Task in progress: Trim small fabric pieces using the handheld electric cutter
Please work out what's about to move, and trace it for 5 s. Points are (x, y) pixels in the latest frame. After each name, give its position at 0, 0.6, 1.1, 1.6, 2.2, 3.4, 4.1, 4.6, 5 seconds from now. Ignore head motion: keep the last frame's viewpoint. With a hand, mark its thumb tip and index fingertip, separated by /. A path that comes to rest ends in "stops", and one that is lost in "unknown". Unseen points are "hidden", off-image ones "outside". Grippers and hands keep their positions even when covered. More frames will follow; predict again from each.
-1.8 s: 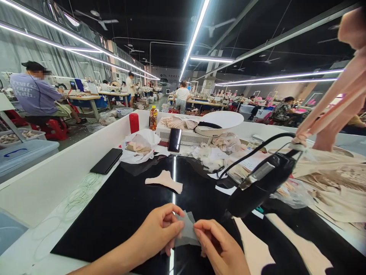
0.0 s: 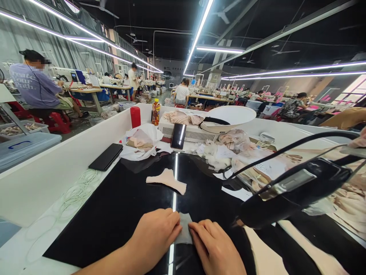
sheer gray fabric piece: (184, 230) (189, 229) (188, 227) (199, 247) (201, 249) (200, 248) stops
black handheld electric cutter: (293, 193) (293, 193) (293, 193) (293, 193) (242, 192) (236, 189) (228, 189) (234, 188) (303, 225)
left hand: (177, 225)/(174, 230) (185, 233)/(191, 229) (189, 235)/(192, 227) (201, 274)/(194, 244) (202, 268)/(192, 245) (205, 266)/(193, 242) (201, 267)/(192, 244) (202, 269)/(194, 244) (201, 268)/(198, 245)
right hand: (194, 231)/(189, 227) (194, 232)/(190, 231) (194, 232)/(189, 227) (269, 213)/(336, 196) (214, 190)/(231, 177) (210, 187)/(224, 177) (206, 186)/(218, 177) (212, 184)/(224, 175) (265, 213)/(278, 202)

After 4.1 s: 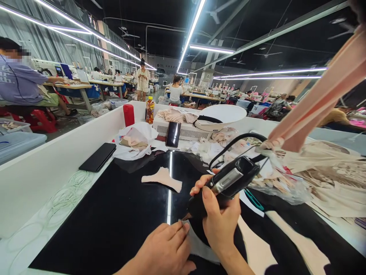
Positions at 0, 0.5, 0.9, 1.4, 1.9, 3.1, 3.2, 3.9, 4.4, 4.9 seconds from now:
sheer gray fabric piece: (196, 244) (195, 242) (195, 241) (197, 241) (197, 241) (185, 240) (181, 239) (173, 252) (169, 255) (167, 257)
black handheld electric cutter: (224, 186) (230, 184) (290, 214) (286, 216) (281, 215) (250, 212) (239, 210) (216, 206) (212, 209) (218, 217)
left hand: (198, 262)/(188, 241) (199, 264)/(190, 240) (197, 263)/(194, 241) (196, 263)/(195, 239) (197, 264)/(195, 239) (166, 270)/(175, 240) (158, 269)/(165, 246) (160, 265)/(164, 250) (151, 248)/(163, 243) (150, 245)/(163, 245)
right hand: (202, 184)/(213, 175) (208, 182)/(219, 172) (257, 207)/(268, 196) (256, 209)/(267, 198) (252, 208)/(262, 198) (225, 214)/(233, 197) (213, 213)/(222, 195) (188, 212)/(199, 194) (184, 213)/(194, 197) (185, 222)/(195, 203)

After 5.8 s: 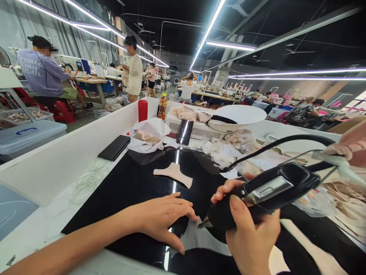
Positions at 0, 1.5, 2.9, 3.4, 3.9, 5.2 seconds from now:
sheer gray fabric piece: (197, 238) (193, 240) (192, 225) (186, 227) (187, 227) (183, 223)
black handheld electric cutter: (263, 194) (253, 205) hidden hidden (262, 194) (253, 198)
left hand: (185, 252)/(200, 224) outside/(200, 218) (180, 239)/(179, 236) (177, 227)/(175, 226) (174, 210)/(182, 210) (186, 266)/(195, 226)
right hand: (229, 191)/(246, 178) (221, 203)/(232, 188) unknown

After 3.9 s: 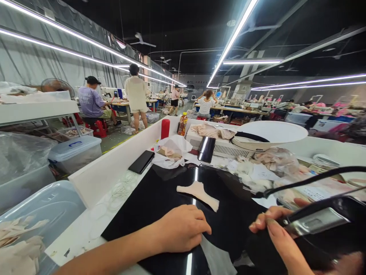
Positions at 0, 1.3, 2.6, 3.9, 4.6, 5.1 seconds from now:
sheer gray fabric piece: (216, 257) (211, 251) (213, 252) (211, 262) (210, 264) (221, 246)
black handheld electric cutter: (313, 229) (300, 232) (299, 233) (303, 255) (321, 274) (336, 256)
left hand: (200, 233)/(209, 235) outside/(226, 257) outside/(233, 261) outside/(234, 262) outside/(232, 266) (221, 273)/(221, 248)
right hand: (264, 217)/(298, 204) (255, 215)/(284, 203) (255, 219)/(282, 209) (256, 236)/(276, 222) (269, 252)/(282, 233) unknown

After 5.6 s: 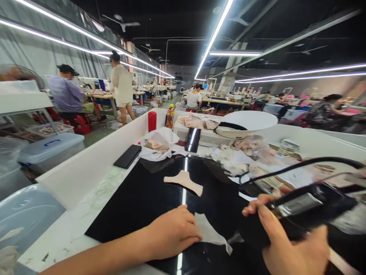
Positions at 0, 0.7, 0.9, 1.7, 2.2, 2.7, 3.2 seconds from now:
black handheld electric cutter: (300, 210) (262, 204) (267, 210) (277, 209) (275, 216) (273, 224) (276, 224)
left hand: (199, 241)/(204, 244) (197, 246)/(210, 240) (197, 247)/(209, 240) (199, 252)/(214, 245) (196, 269)/(217, 250) (196, 269)/(216, 249) (196, 272)/(217, 249)
right hand: (256, 201)/(282, 193) (229, 197)/(250, 185) (231, 203)/(253, 190) (240, 201)/(262, 189) (238, 206)/(258, 193) (236, 215)/(257, 199) (238, 214)/(260, 199)

